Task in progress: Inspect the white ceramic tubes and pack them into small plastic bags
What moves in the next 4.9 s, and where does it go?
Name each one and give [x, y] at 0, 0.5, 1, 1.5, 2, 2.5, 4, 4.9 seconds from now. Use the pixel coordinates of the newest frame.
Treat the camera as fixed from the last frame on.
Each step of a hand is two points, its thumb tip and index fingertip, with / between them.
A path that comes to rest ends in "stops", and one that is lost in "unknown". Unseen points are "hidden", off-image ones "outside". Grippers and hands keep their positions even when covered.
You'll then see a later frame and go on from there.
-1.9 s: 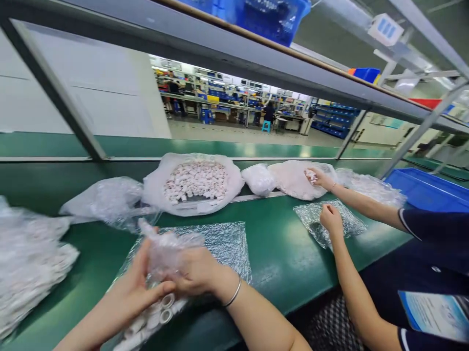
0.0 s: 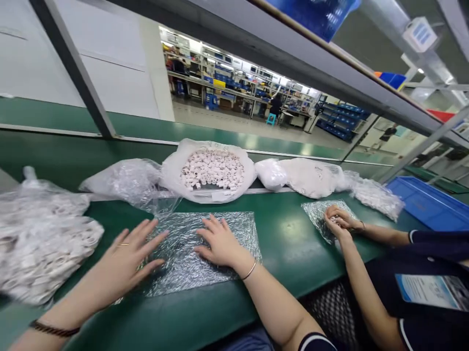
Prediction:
left hand: [149, 257]/[160, 233] [166, 253]/[170, 232] [148, 244]/[149, 230] [143, 241]/[148, 236] [138, 236]/[144, 234] stops
right hand: [195, 250]/[197, 231] [227, 223]/[234, 210] [234, 220]/[241, 210] [211, 210]/[212, 197] [221, 189]/[225, 182] [222, 196]/[223, 186] [218, 200]/[218, 189] [220, 194]/[220, 194]

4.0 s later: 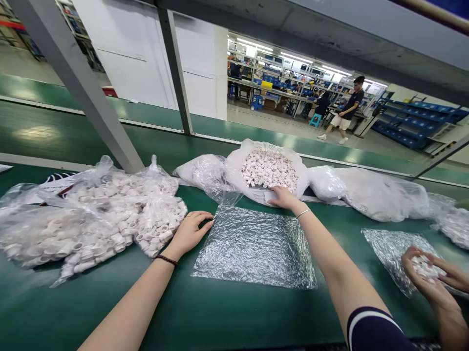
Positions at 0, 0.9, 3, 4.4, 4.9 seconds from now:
left hand: [213, 221]/[213, 219] [215, 221]/[213, 219] outside unknown
right hand: [269, 200]/[270, 189] [273, 195]/[272, 195] [296, 236]/[292, 230] [293, 236]/[290, 232] [291, 236]/[291, 231]

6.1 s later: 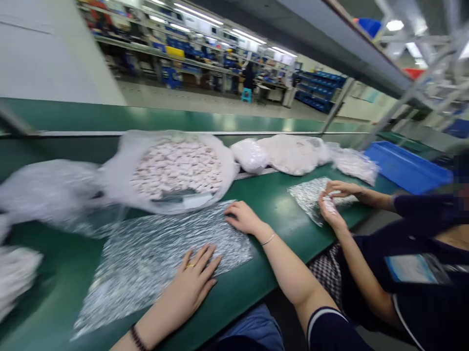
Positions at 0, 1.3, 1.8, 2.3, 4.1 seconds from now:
handful of white ceramic tubes: hidden hidden hidden [172, 186] [158, 265]
left hand: [215, 277]/[225, 257] [232, 340]/[246, 315] [231, 328]/[245, 314] [230, 328]/[240, 328] unknown
right hand: [226, 220]/[225, 217] [168, 184]/[168, 178] [162, 189]/[165, 180] [166, 185]/[168, 182] [159, 268]/[143, 261]

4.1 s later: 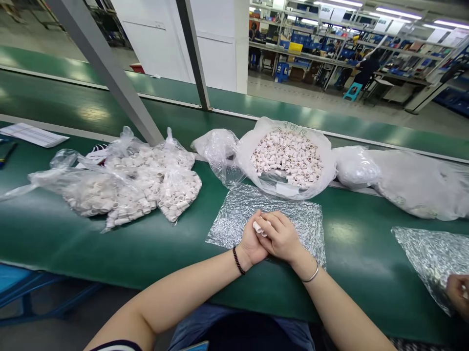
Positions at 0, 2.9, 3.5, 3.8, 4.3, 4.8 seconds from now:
handful of white ceramic tubes: [259, 229] [274, 252] [267, 236] [260, 223] stops
small handful of white ceramic tubes: hidden hidden [302, 221] [295, 215] [293, 214] [290, 214]
right hand: [259, 232]/[253, 220] [278, 225]/[281, 216] [301, 214]/[300, 207] [300, 207]/[298, 200] [299, 209]/[291, 199] [299, 208]/[290, 198]

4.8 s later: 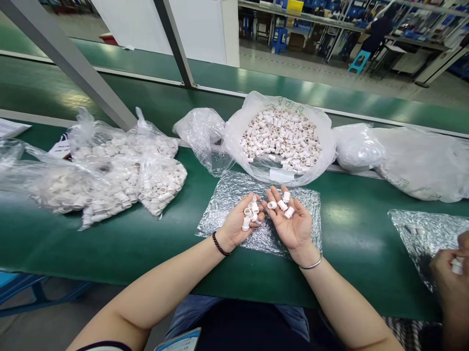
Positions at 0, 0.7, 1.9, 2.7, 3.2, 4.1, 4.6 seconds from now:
small handful of white ceramic tubes: [283, 204] [281, 204] [281, 216] [275, 219] [281, 209] [285, 210] [288, 208]
right hand: [293, 197]/[283, 186] [284, 205]/[283, 185] [283, 196]/[286, 199] [275, 202]/[275, 202] [285, 206]/[279, 189] [298, 197]/[285, 189] [297, 195]/[291, 192]

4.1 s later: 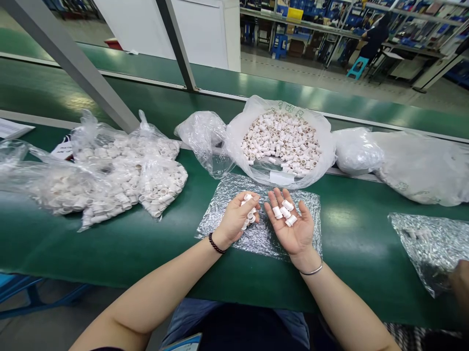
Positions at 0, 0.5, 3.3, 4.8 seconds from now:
handful of white ceramic tubes: [248, 211] [249, 211] [259, 247] [255, 239]
small handful of white ceramic tubes: [285, 213] [288, 210] [268, 219] [278, 218]
left hand: [263, 196]/[258, 198] [262, 196]/[257, 197] [273, 238]/[275, 244] [267, 205]/[269, 234]
right hand: [298, 199]/[285, 192] [297, 197]/[291, 194] [262, 240]/[262, 233] [262, 222]/[260, 214]

